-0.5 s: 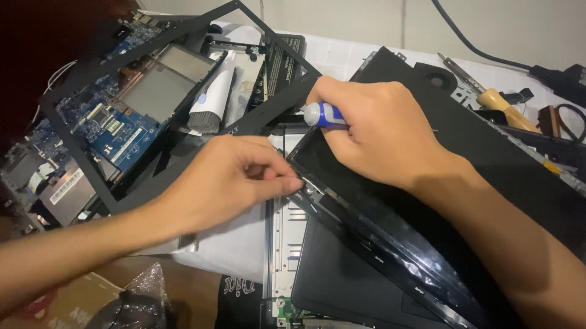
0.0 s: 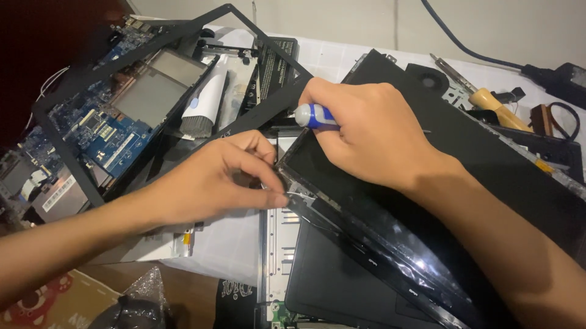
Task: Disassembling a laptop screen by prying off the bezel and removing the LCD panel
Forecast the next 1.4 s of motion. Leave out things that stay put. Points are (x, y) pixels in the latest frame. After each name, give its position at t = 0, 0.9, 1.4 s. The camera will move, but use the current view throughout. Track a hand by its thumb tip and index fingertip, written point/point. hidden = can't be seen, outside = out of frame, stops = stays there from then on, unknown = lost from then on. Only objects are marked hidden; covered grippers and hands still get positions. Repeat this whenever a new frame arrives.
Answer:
left hand: (284, 205)/(286, 200) (286, 178)/(302, 170) (308, 181)/(324, 171)
right hand: (330, 122)/(312, 115) (322, 131)/(305, 122) (330, 130)/(313, 121)

